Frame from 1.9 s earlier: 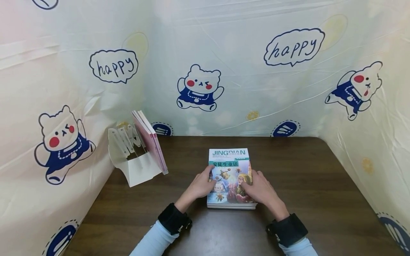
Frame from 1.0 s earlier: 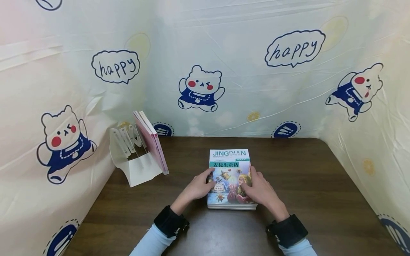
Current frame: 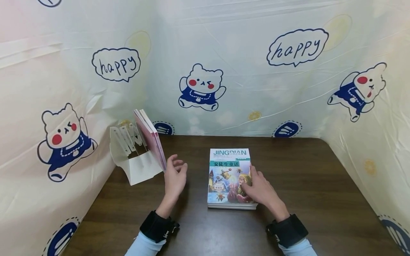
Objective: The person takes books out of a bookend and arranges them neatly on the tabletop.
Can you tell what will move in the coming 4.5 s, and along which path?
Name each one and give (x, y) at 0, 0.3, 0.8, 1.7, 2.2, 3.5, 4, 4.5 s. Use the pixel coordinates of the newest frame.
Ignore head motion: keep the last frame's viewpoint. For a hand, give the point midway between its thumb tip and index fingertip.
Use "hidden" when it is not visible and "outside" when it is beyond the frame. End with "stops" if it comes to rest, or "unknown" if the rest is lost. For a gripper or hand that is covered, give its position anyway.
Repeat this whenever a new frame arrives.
left hand: (176, 159) (167, 159) (152, 156) (150, 148) (150, 146) (147, 149) (144, 152) (143, 153)

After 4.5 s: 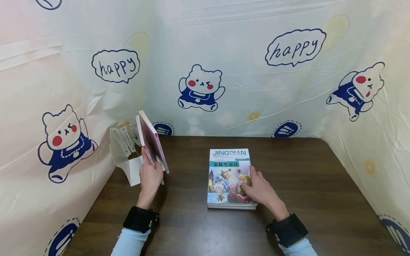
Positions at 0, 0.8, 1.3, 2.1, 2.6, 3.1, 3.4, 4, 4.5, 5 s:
pink book with green houses and red crab on cover: (147, 145) (146, 147) (144, 147) (142, 147) (141, 148) (142, 150) (143, 151) (149, 153) (157, 153) (166, 153)
left hand: (143, 153) (141, 154) (140, 154) (140, 157) (140, 160) (140, 164) (141, 166) (147, 169) (154, 169) (161, 166)

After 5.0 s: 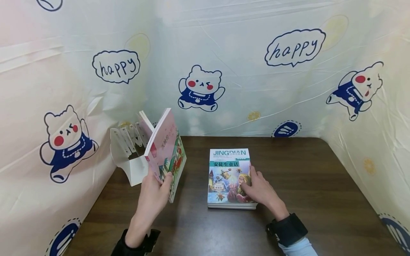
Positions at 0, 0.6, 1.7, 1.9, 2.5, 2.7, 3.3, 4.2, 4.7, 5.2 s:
pink book with green houses and red crab on cover: (167, 153) (175, 153) (185, 151) (185, 151) (189, 151) (191, 152) (196, 153) (201, 153) (206, 154) (209, 153)
left hand: (161, 166) (169, 165) (178, 161) (178, 160) (180, 159) (181, 160) (186, 160) (186, 155) stops
right hand: (241, 175) (241, 175) (241, 175) (241, 175) (232, 163) (227, 160) (214, 152) (215, 155) (220, 156) (222, 155)

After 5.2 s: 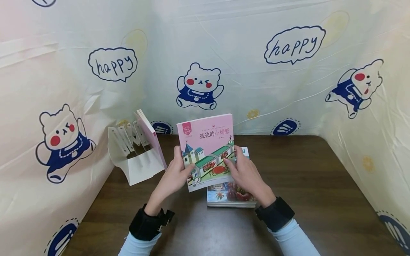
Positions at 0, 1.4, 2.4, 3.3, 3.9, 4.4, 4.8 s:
pink book with green houses and red crab on cover: (208, 151) (222, 157) (229, 167) (231, 171) stops
left hand: (186, 156) (193, 152) (204, 162) (207, 165) (206, 166) (206, 168) (191, 166)
right hand: (222, 154) (231, 159) (238, 167) (240, 170) stops

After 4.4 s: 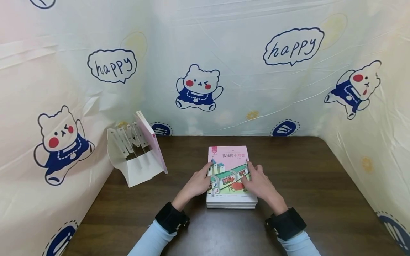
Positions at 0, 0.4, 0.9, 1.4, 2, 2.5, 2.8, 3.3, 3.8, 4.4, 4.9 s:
left hand: (206, 169) (190, 167) (157, 156) (152, 150) (150, 147) (149, 151) (149, 150) (148, 152) (147, 155) stops

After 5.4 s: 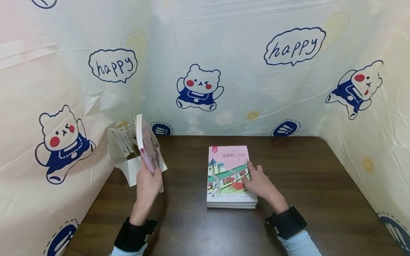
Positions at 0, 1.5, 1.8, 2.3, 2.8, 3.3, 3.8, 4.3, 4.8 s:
pink book with cartoon characters on cover: (149, 147) (148, 146) (153, 147) (161, 148) (172, 149) (180, 151) (186, 152) (192, 153) (197, 155)
left hand: (145, 158) (147, 161) (151, 162) (158, 161) (165, 161) (174, 161) (179, 162) (184, 163) (188, 164)
right hand: (240, 171) (240, 171) (240, 171) (240, 171) (240, 171) (240, 171) (240, 171) (236, 164) (217, 157)

